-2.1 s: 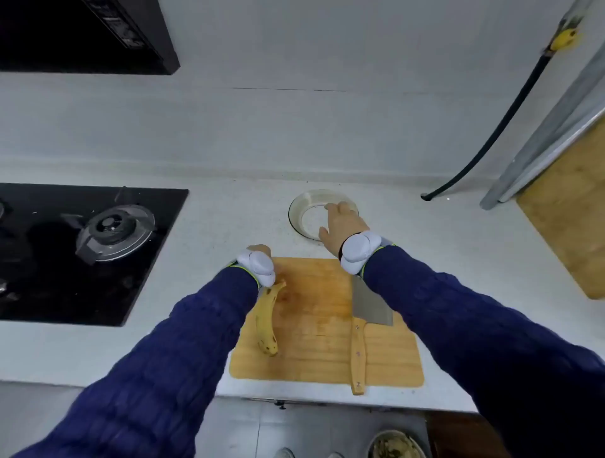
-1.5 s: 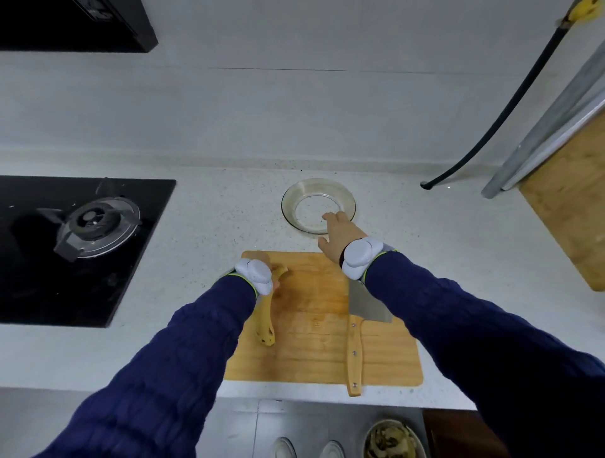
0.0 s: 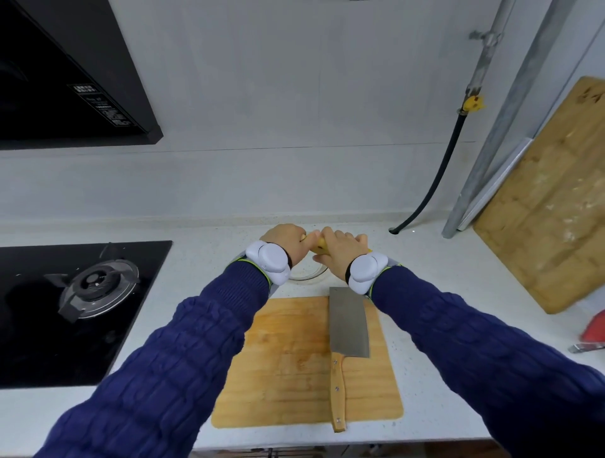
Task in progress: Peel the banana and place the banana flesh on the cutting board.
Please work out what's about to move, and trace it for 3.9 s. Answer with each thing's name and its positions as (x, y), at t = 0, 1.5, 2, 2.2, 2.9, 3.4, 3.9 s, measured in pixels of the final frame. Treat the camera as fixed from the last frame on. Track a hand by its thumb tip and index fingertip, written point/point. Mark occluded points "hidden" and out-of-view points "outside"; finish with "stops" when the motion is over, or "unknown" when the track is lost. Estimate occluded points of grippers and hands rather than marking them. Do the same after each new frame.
banana (long piece of flesh once peeled): (321, 245) (330, 254) (332, 246) (334, 235) (350, 199) (340, 204) (307, 226)
left hand: (315, 228)/(297, 251) (304, 211)/(299, 233) (296, 219)/(289, 239) (296, 221)/(288, 241) (308, 241)/(297, 261) (311, 259)/(316, 284) (294, 197)/(296, 217)
right hand: (313, 251)/(325, 237) (309, 252)/(319, 239) (319, 235)/(322, 231) (324, 222)/(325, 219) (358, 176)/(349, 185) (346, 188)/(338, 193) (303, 210)/(306, 213)

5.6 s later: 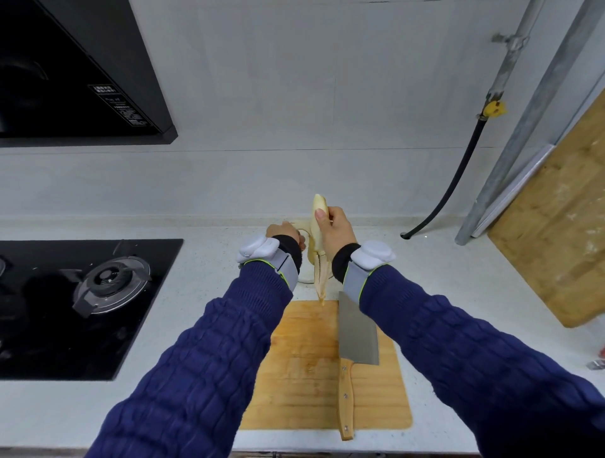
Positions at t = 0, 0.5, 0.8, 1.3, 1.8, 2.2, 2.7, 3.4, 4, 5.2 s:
banana (long piece of flesh once peeled): (319, 225) (326, 218) (329, 216) (321, 237) (310, 239) (310, 237) (309, 235) (325, 219) (349, 192) (321, 274)
yellow banana peel: hidden hidden hidden hidden hidden hidden hidden hidden (316, 262) (287, 290)
right hand: (320, 207)/(320, 208) (334, 197)/(331, 204) (335, 196)/(329, 206) (324, 212)/(314, 215) (303, 221)/(298, 224) (293, 234)/(299, 227) (294, 231)/(303, 224) (319, 214)/(322, 211) (342, 189)/(344, 186) (310, 269)/(323, 267)

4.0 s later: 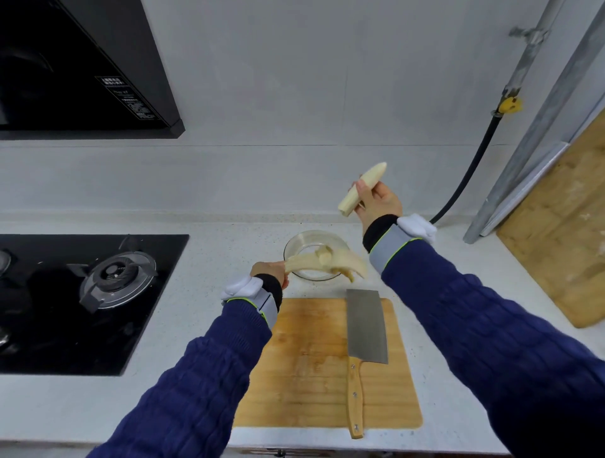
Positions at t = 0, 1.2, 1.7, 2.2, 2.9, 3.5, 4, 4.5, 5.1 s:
banana (long piece of flesh once peeled): (362, 189) (330, 271) (321, 305) (312, 335) stops
yellow banana peel: (326, 260) (296, 287) (283, 290) (289, 285) (302, 270) (303, 273) (299, 279) (303, 280) (292, 282)
short piece of banana flesh: hidden hidden hidden hidden (309, 265) (307, 269) (302, 276) (308, 276) (291, 280)
left hand: (284, 266)/(285, 268) (271, 268)/(277, 268) (267, 270)/(270, 270) (266, 263)/(273, 263) (292, 244)/(288, 267) (293, 267)/(295, 275) (279, 273)/(289, 281) (283, 271)/(293, 284) (280, 288)/(291, 290)
right hand: (355, 186)/(356, 183) (320, 267)/(333, 265) unknown

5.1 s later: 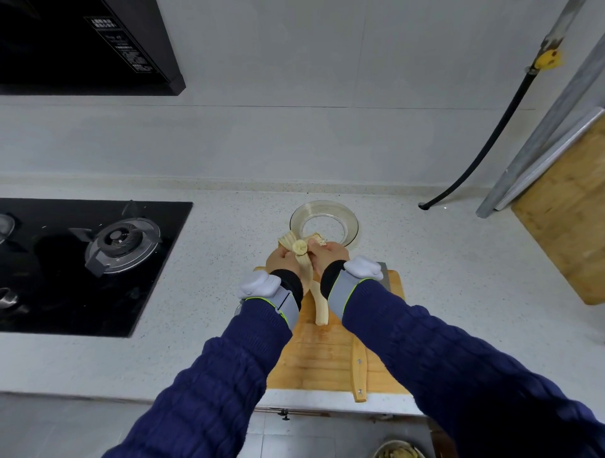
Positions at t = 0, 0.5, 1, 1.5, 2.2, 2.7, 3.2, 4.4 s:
yellow banana peel: (300, 250) (300, 254) (296, 258) (297, 261) (274, 253) (288, 254) (328, 233) (460, 418)
short piece of banana flesh: (300, 246) (303, 252) (303, 259) (303, 263) (301, 296) (304, 307) stops
left hand: (287, 256)/(298, 258) (284, 263)/(291, 267) (285, 261)/(291, 273) (282, 264)/(290, 267) (253, 252)/(262, 262) (271, 250)/(277, 258) (318, 234)/(331, 226) outside/(551, 450)
right hand: (311, 240)/(309, 253) (315, 246)/(308, 259) (290, 260)/(299, 253) (302, 261)/(300, 268) (299, 301)/(299, 289) (302, 305)/(299, 297) (354, 243)/(354, 232) outside/(604, 448)

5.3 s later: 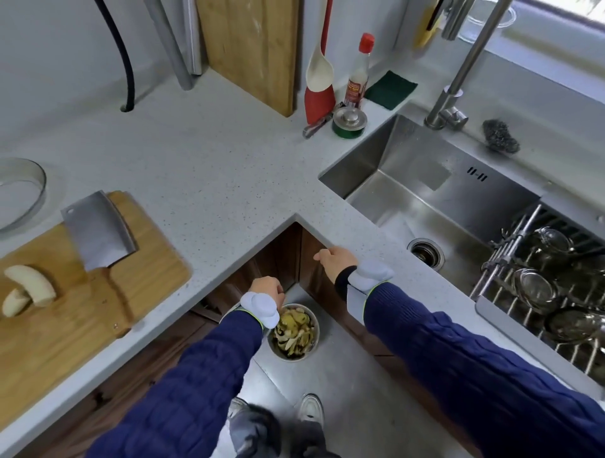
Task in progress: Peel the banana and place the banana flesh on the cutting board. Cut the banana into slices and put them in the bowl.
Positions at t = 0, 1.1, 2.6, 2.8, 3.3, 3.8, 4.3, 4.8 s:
banana (long piece of flesh once peeled): (32, 281) (32, 281) (17, 282) outside outside outside stops
short piece of banana flesh: (15, 302) (15, 302) (15, 302) (15, 302) (14, 304) (35, 278) stops
cleaver with wooden handle: (102, 257) (102, 257) (76, 230) (59, 234) (31, 248) (37, 239) (32, 232) (35, 234)
left hand: (280, 292)/(278, 295) (42, 273)/(62, 275) outside outside (11, 313)/(1, 284) (34, 280)/(24, 265) (18, 297)/(46, 272) (39, 278)/(25, 274)
right hand: (322, 252)/(318, 262) (93, 251)/(91, 260) (77, 254)/(79, 249) (69, 254)/(78, 252) (47, 265)/(66, 265) (56, 257)/(73, 255) (56, 251)/(71, 246) (58, 251)/(78, 246)

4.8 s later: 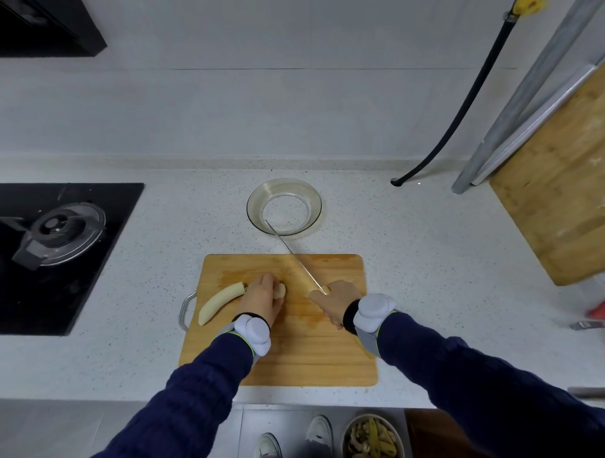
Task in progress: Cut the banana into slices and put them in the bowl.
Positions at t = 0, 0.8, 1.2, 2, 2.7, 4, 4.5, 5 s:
cleaver with wooden handle: (303, 267) (290, 280) (286, 281) (286, 286) (289, 284) stops
right hand: (311, 295)/(325, 303) (300, 282)/(307, 319) (300, 284)/(310, 321) (296, 290)/(306, 324) (303, 286)/(314, 325) (303, 279)/(313, 317) stops

